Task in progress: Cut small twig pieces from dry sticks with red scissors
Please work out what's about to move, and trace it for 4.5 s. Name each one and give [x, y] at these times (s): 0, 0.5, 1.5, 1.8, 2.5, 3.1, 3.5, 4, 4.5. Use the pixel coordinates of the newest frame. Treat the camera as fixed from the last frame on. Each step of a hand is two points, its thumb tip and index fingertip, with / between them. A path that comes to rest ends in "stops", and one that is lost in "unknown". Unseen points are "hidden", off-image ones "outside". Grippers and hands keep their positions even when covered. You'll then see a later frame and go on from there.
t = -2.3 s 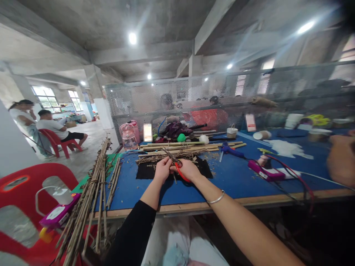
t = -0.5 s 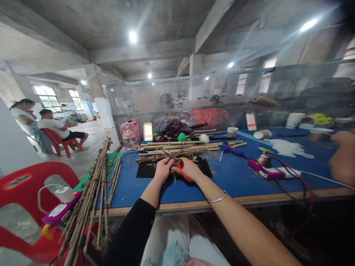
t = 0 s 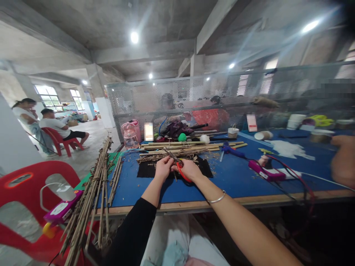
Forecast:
short dry twig: [174, 171] [172, 171] [171, 170] [171, 170] [171, 165] stops
right hand: [173, 167]/[177, 165] [173, 166]/[178, 166] [174, 165]/[181, 166] [175, 167]/[181, 165] [174, 165]/[180, 161] [173, 167]/[178, 162] [174, 165]/[180, 165] [174, 166]/[179, 159] [173, 166]/[178, 158]

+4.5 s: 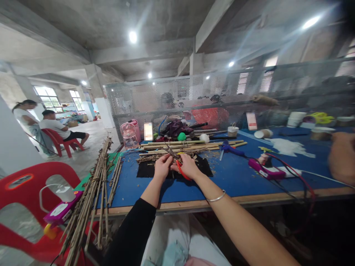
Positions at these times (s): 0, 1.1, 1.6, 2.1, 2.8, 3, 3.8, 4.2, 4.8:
left hand: [174, 156]/[173, 154] [174, 159]/[174, 157] [171, 157]/[173, 157] [175, 159]/[176, 159] [175, 159]/[176, 160] [175, 159]/[176, 161] [174, 157]/[174, 160] [174, 159]/[177, 161] [176, 160]/[177, 161]
right hand: [173, 166]/[178, 158] [173, 167]/[182, 164] [174, 165]/[181, 164] [174, 166]/[179, 164] [173, 167]/[179, 165] [173, 167]/[180, 165] [174, 167]/[180, 165] [173, 167]/[180, 162] [174, 167]/[181, 165]

